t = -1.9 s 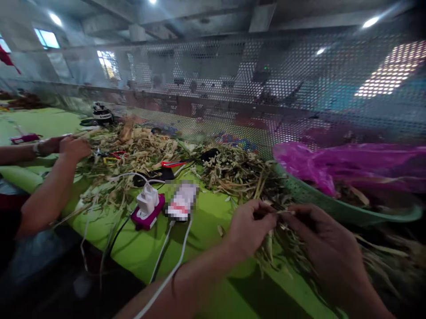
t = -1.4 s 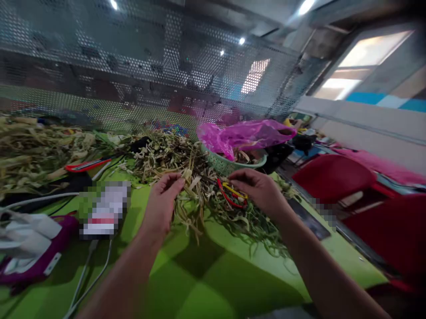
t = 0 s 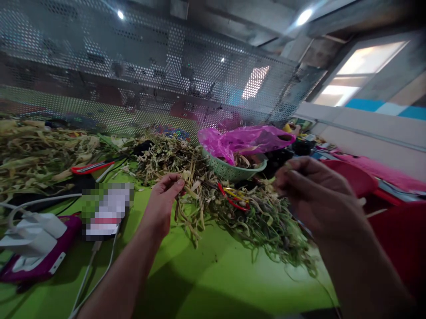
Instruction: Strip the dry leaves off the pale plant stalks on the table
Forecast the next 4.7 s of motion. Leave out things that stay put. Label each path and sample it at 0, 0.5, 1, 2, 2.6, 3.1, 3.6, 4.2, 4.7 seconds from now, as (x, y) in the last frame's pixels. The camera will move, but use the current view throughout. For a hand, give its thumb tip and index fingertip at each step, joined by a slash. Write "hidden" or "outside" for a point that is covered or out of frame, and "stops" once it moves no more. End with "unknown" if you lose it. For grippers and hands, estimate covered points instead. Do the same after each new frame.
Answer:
pale leafy plant stalk bunch: (188, 199) (191, 196) (198, 202) (202, 205) (203, 210) (201, 205) (200, 210) (198, 201) (199, 205)
left hand: (185, 180)/(183, 179) (193, 186)/(192, 184) (202, 191)/(200, 191) (207, 197)/(203, 197) (202, 204)/(204, 204) (205, 195)/(200, 196) unknown
right hand: (285, 174)/(288, 171) (223, 185)/(225, 184) (208, 195)/(206, 193) (213, 196)/(212, 197) (212, 204)/(210, 208) (211, 199)/(210, 204) (211, 206)/(205, 210) (208, 200)/(204, 203) (209, 206)/(206, 212)

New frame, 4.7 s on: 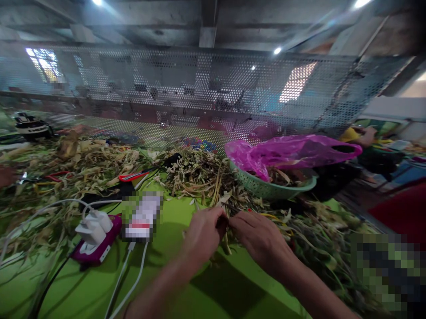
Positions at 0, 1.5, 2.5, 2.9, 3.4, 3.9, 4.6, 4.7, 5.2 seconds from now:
left hand: (223, 224)/(229, 225) (219, 215)/(225, 214) (226, 214)/(225, 206) (227, 211)/(229, 210) (222, 212)/(224, 212) (226, 222)/(228, 221) (231, 220)/(227, 218) (229, 219)/(227, 217) (227, 223)/(227, 218)
right hand: (236, 226)/(232, 233) (229, 220)/(223, 222) (235, 212)/(233, 218) (230, 216)/(230, 223) (235, 217)/(235, 221) (233, 217)/(232, 222) (238, 220)/(235, 221) stops

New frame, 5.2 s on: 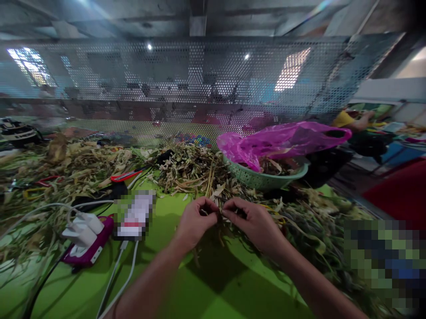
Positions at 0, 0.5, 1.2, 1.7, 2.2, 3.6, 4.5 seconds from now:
right hand: (225, 212)/(223, 216) (227, 216)/(224, 216) (225, 213)/(218, 209) (228, 209)/(225, 209) (227, 211)/(224, 210) (230, 209)/(227, 211) (224, 214)/(222, 216)

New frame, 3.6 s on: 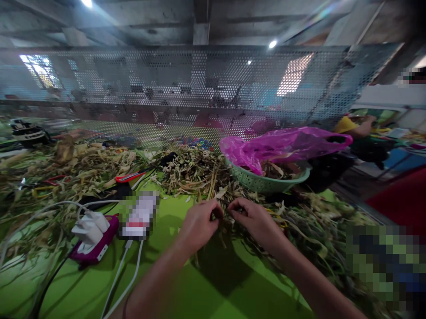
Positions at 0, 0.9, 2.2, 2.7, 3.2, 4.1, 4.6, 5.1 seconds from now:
left hand: (217, 220)/(223, 217) (224, 214)/(216, 210) (217, 215)/(222, 212) (220, 217)/(223, 212) (217, 216)/(221, 214) (213, 210)/(214, 210) (228, 219)/(220, 206) (221, 211)/(219, 198)
right hand: (232, 212)/(230, 213) (226, 216)/(224, 218) (229, 218)/(226, 219) (227, 214)/(225, 216) (227, 215)/(224, 216) (230, 209)/(227, 210) (228, 208)/(227, 204) (232, 204)/(231, 205)

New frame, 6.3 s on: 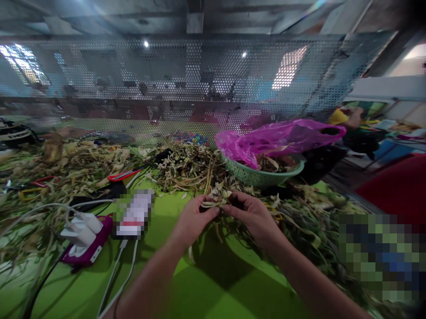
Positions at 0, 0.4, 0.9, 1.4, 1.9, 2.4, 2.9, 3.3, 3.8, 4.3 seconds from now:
pale leafy plant stalk bunch: (217, 206) (219, 204) (220, 209) (219, 207) (216, 207) (210, 211) (209, 211) (205, 207) stops
red-handled scissors: (273, 230) (273, 230) (273, 230) (273, 230) (273, 230) (273, 230) (246, 212) (272, 206) (261, 211) (257, 215)
left hand: (221, 209)/(218, 205) (221, 205)/(220, 204) (227, 212)/(221, 204) (221, 204)/(217, 199) (218, 205)/(214, 196) (210, 204)/(208, 195) (208, 202)/(205, 194) (204, 199)/(202, 192) stops
right hand: (223, 206)/(222, 204) (225, 202)/(228, 204) (227, 200)/(231, 202) (229, 197)/(226, 199) (249, 191)/(246, 181) (273, 228)/(260, 219) (267, 223)/(245, 202) (280, 215)/(261, 196) (279, 224)/(260, 198) (266, 225)/(257, 203)

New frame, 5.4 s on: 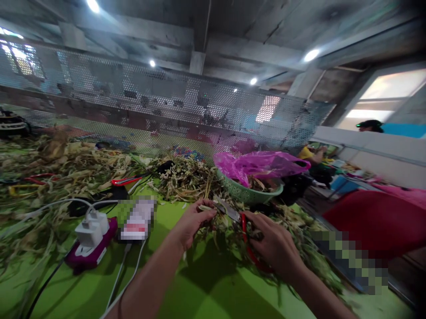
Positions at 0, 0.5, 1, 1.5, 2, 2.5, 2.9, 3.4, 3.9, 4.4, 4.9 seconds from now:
red-handled scissors: (243, 222) (246, 222) (245, 221) (252, 220) (252, 240) hidden hidden hidden hidden hidden hidden
left hand: (218, 211)/(214, 207) (213, 205)/(210, 201) (213, 210)/(212, 203) (211, 205)/(209, 200) (205, 211)/(211, 205) (218, 210)/(214, 204) (220, 208)/(217, 205) (221, 208)/(215, 206) (218, 207)/(213, 209) (218, 209)/(213, 210) (220, 210)/(214, 207)
right hand: (253, 233)/(241, 213) (253, 233)/(243, 216) (254, 232)/(243, 216) (260, 230)/(247, 215) (229, 205)/(228, 213) (225, 205)/(221, 208) (225, 205)/(226, 211) (223, 207)/(223, 211) (219, 212)/(220, 210) (220, 211)/(221, 215) (222, 208)/(223, 212)

